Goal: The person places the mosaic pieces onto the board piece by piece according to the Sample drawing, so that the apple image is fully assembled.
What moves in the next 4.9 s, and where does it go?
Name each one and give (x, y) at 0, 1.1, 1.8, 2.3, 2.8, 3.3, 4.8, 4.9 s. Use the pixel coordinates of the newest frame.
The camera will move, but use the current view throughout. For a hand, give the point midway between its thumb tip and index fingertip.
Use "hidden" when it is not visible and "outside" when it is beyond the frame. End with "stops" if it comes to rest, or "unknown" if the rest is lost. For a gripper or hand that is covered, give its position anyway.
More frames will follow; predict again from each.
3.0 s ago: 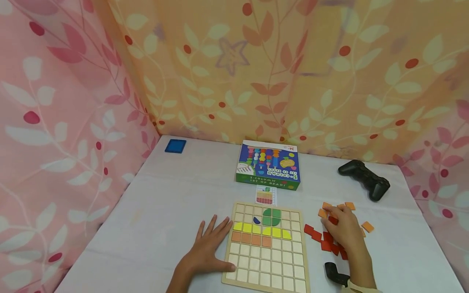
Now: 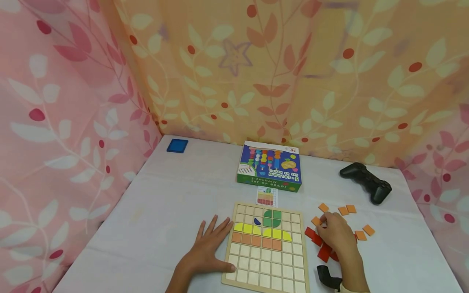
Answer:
orange square tile: (317, 221) (290, 243) (287, 246) stops
orange square tile: (323, 208) (323, 208) (323, 208) (323, 208) (317, 213) (311, 217) (241, 246) (235, 248)
orange square tile: (343, 210) (343, 210) (343, 210) (342, 211) hidden hidden (328, 223) (328, 223)
right hand: (321, 228) (290, 248) (293, 247) (333, 213) (312, 219) (308, 220) (241, 248) (234, 253)

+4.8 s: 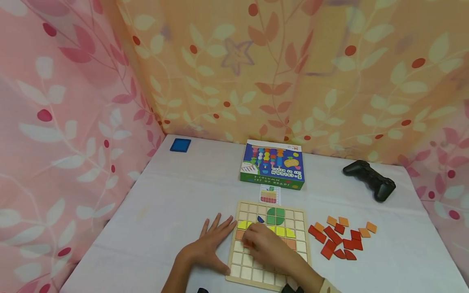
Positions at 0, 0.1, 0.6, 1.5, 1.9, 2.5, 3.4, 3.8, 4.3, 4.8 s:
orange square tile: (320, 227) (320, 227) (320, 227) (319, 227) (299, 233) (257, 242) (247, 247) stops
orange square tile: (332, 221) (332, 221) (332, 221) (332, 221) (332, 221) (332, 221) (332, 221) (329, 219) (326, 217) (317, 216)
right hand: (245, 246) (238, 250) (261, 239) (313, 231) (294, 236) (253, 247) (247, 249) (305, 223) (326, 219) (317, 219)

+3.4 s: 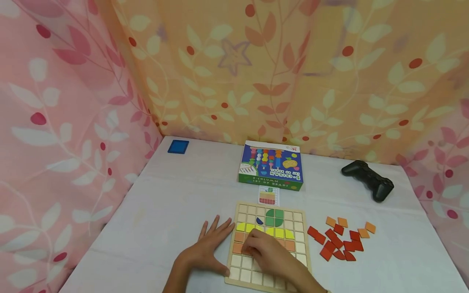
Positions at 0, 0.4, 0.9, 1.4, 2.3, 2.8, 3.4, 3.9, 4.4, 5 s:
orange square tile: (331, 221) (328, 220) (325, 217) (316, 217) (260, 251) stops
orange square tile: (343, 222) (343, 222) (343, 222) (343, 222) (343, 222) (343, 222) (329, 223) (327, 221) (301, 231) (269, 253)
right hand: (246, 251) (304, 224) (325, 220) (316, 220) (256, 256) (290, 233) (325, 227) (325, 224) (296, 235) (267, 261)

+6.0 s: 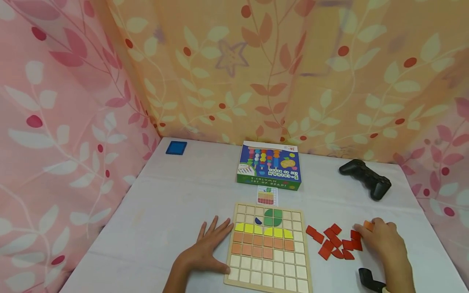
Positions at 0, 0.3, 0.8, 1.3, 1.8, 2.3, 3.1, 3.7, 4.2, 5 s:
orange square tile: (362, 222) (358, 220) (343, 216) (340, 215) (304, 237) (278, 254) stops
orange square tile: (361, 231) (361, 231) (361, 231) (361, 231) (361, 231) (361, 231) (349, 224) (343, 220) (318, 228) (290, 257)

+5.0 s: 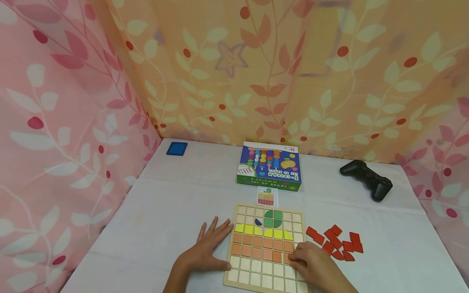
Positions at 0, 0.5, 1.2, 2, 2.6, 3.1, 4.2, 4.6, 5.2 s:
red square tile: (311, 232) (312, 232) (310, 233) (273, 248) (236, 263) stops
red square tile: (319, 238) (319, 238) (319, 238) (319, 238) (319, 238) (319, 238) (314, 234) (312, 234) (306, 236)
right hand: (288, 266) (311, 240) (312, 238) (273, 252) (234, 268) (249, 269) (311, 238) (310, 237) (302, 239)

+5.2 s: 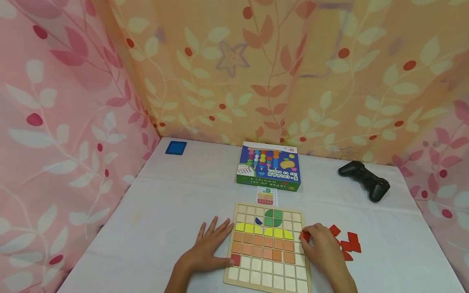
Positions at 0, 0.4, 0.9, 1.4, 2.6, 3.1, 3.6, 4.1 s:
red square tile: (305, 236) (281, 242) (251, 257) (245, 261) stops
red square tile: (335, 230) (335, 230) (335, 230) (335, 230) (325, 230) (322, 228) (290, 242) (259, 260)
right hand: (301, 239) (276, 244) (246, 259) (241, 268) (327, 233) (322, 230) (289, 243) (256, 263)

